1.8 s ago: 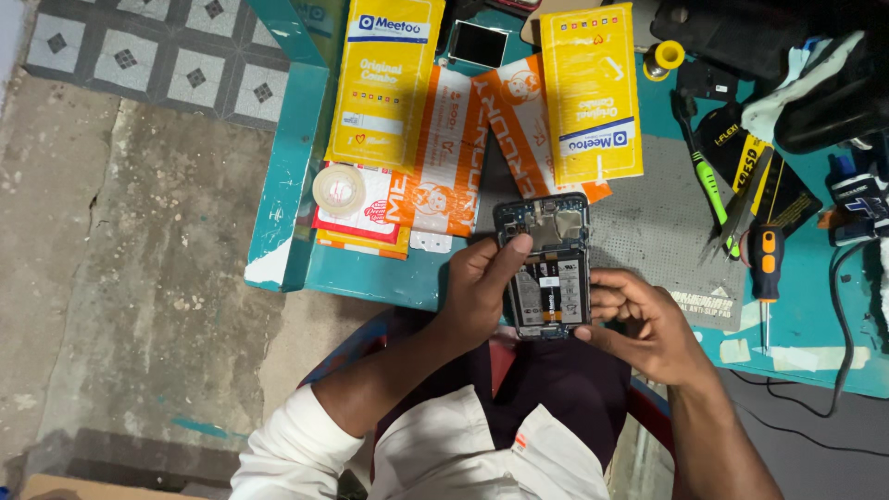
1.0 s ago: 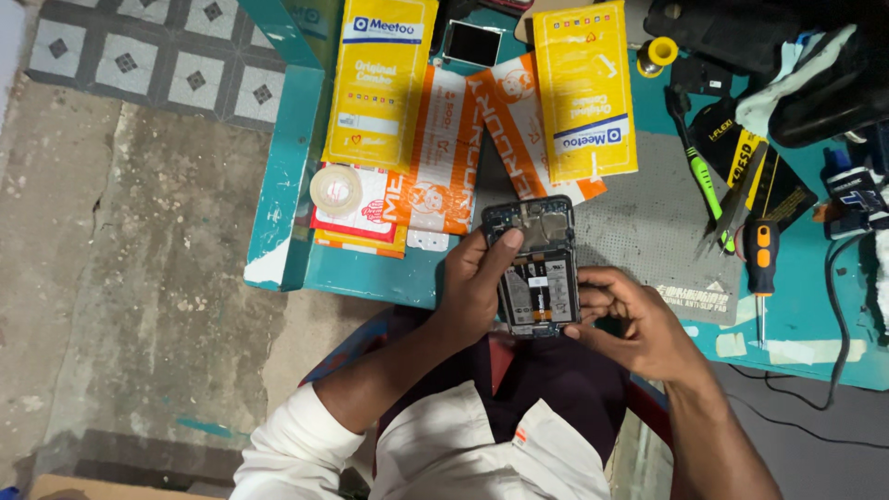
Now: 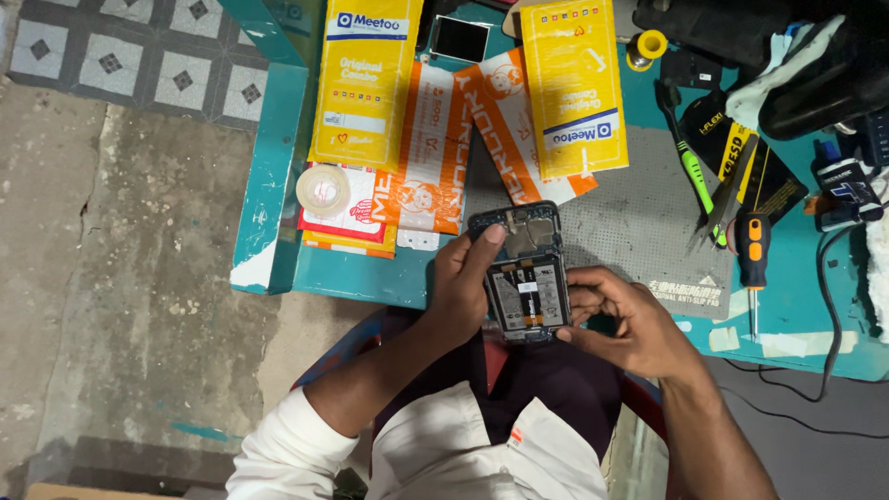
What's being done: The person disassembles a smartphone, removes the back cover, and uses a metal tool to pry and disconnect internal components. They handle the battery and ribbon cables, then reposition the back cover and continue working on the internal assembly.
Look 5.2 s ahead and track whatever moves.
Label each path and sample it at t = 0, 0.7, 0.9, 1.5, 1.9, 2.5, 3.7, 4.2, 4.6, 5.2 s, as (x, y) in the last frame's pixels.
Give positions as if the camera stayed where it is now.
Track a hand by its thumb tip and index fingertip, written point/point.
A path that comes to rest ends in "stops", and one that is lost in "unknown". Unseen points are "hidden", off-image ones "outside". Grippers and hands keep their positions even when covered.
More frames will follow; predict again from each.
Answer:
opened smartphone with exposed battery: (521, 272) (522, 269) (522, 269) (520, 275) (522, 271) (535, 260) (531, 261) (532, 270) (537, 276) (540, 269)
left hand: (496, 231)/(524, 238) (501, 230)/(528, 239) (503, 231)/(527, 237) (511, 233)/(530, 243) (508, 232)/(527, 230) (519, 252)/(535, 227) (537, 271)/(530, 227) (532, 265)/(528, 227) (538, 272)/(534, 233) (536, 261)/(540, 233)
right hand: (566, 338)/(561, 283) (564, 336)/(561, 282) (565, 336)/(561, 283) (563, 340)/(556, 285) (565, 335)/(558, 281) (569, 324)/(567, 269) (575, 320)/(587, 239) (618, 484)/outside (593, 339)/(613, 265) (571, 314)/(587, 256)

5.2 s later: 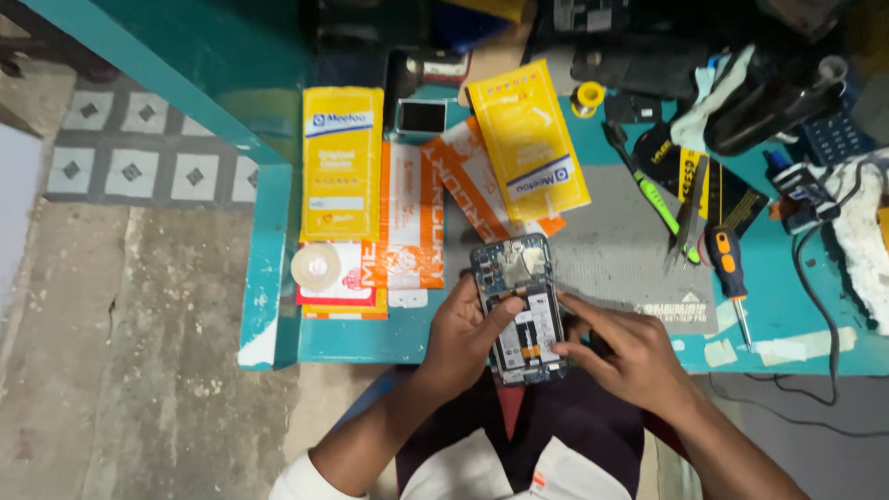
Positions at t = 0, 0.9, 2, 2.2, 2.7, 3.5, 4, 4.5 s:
right hand: (558, 350)/(560, 292) (553, 363)/(555, 289) stops

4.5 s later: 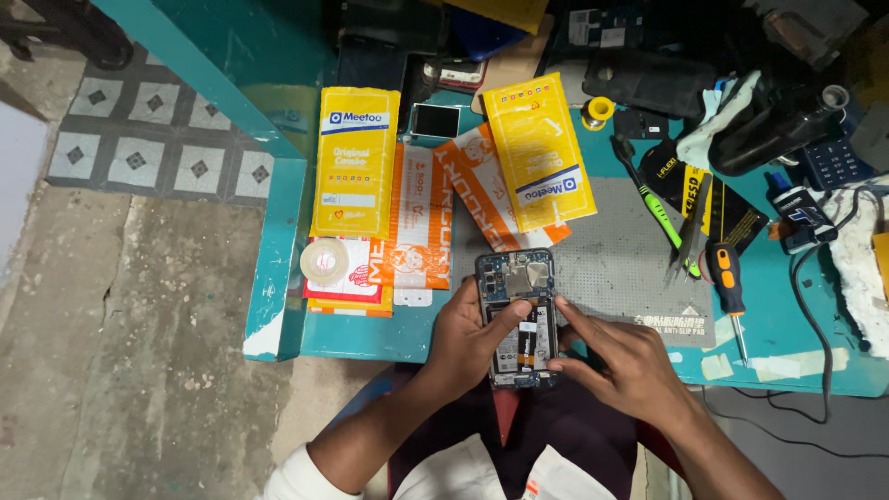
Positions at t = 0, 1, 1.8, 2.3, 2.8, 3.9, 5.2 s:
opened smartphone with exposed battery: (518, 318) (519, 319) (521, 317) (520, 315) (521, 312) (526, 323) (533, 344)
left hand: (522, 305)/(521, 286) (520, 307)/(519, 288) (523, 308)/(525, 286) (518, 303)/(520, 275) (515, 311)/(518, 283) (525, 325)/(525, 317) (526, 329)/(527, 323)
right hand: (554, 371)/(560, 297) (553, 373)/(560, 299) (554, 378)/(563, 297) (551, 403)/(567, 294) (549, 403)/(562, 303) (547, 323)/(544, 309) (557, 323)/(549, 309)

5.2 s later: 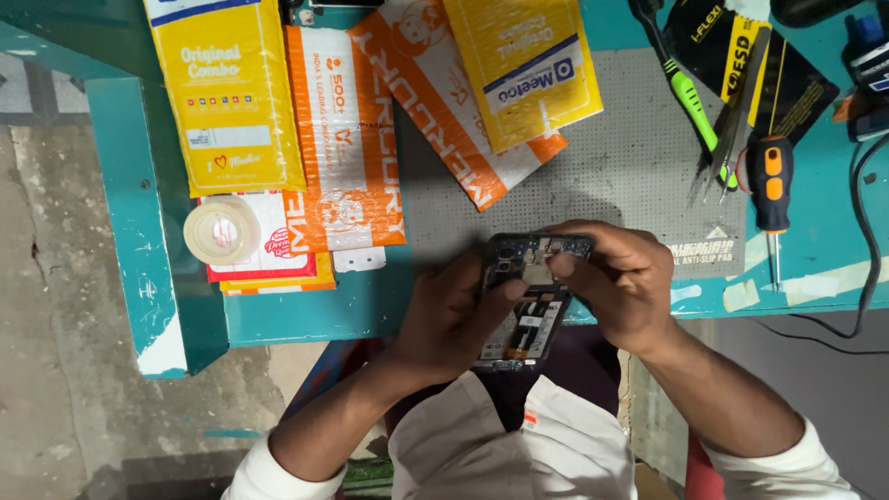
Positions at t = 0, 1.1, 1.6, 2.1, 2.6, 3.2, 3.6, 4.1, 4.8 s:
left hand: (516, 288)/(518, 273) (518, 284)/(520, 274) (521, 289)/(521, 271) (529, 294)/(524, 282) (526, 289)/(521, 282) (526, 289)/(519, 282) (526, 290)/(519, 282) (524, 287)/(516, 282) (534, 313)/(527, 289)
right hand: (558, 262)/(546, 243) (554, 259)/(554, 214) (538, 276)/(552, 238) (551, 280)/(576, 242) (561, 260)/(570, 261) (551, 268)/(580, 260) (562, 265)/(577, 260) (557, 264)/(576, 241) (556, 261)/(564, 248)

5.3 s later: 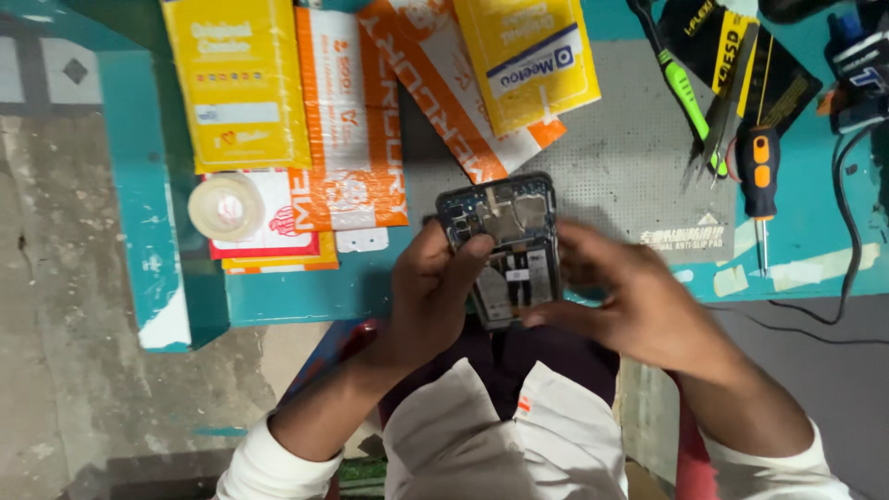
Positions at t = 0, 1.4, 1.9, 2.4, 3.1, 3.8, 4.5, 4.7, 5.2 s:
opened smartphone with exposed battery: (506, 250) (596, 174) (597, 189) (592, 212) (580, 220) (583, 218) (541, 250) (552, 245) (595, 206)
left hand: (484, 247)/(500, 235) (485, 206)/(456, 150) (483, 211)/(453, 153) (472, 210)/(442, 155) (468, 214)/(441, 153) (464, 207)/(445, 153) (457, 206)/(438, 155) (451, 214)/(435, 159) (477, 214)/(448, 178)
right hand: (535, 320)/(534, 222) (643, 214)/(651, 135) (631, 232)/(653, 150) (629, 272)/(665, 194) (598, 283)/(619, 250) (611, 275)/(647, 211) (551, 300)/(576, 305) (567, 298)/(613, 274) (621, 266)/(677, 194)

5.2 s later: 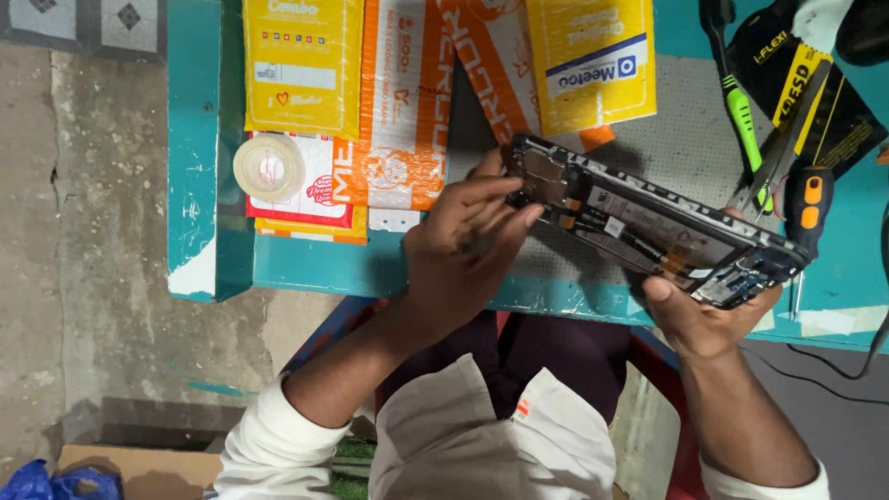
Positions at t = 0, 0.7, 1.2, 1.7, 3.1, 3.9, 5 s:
opened smartphone with exposed battery: (650, 222) (632, 229) (647, 208) (662, 195) (637, 213) (590, 240) (636, 198)
left hand: (528, 213)/(506, 171) (519, 202)/(515, 183) (516, 202)/(509, 189) (512, 208)/(510, 196) (511, 192)/(490, 142) (504, 194)/(477, 151) (501, 184)/(492, 134)
right hand: (660, 287)/(732, 223) (644, 289)/(705, 245) (668, 258)/(694, 198) (693, 239)/(687, 188) (654, 269)/(691, 221) (614, 284)/(657, 245) (659, 261)/(664, 217)

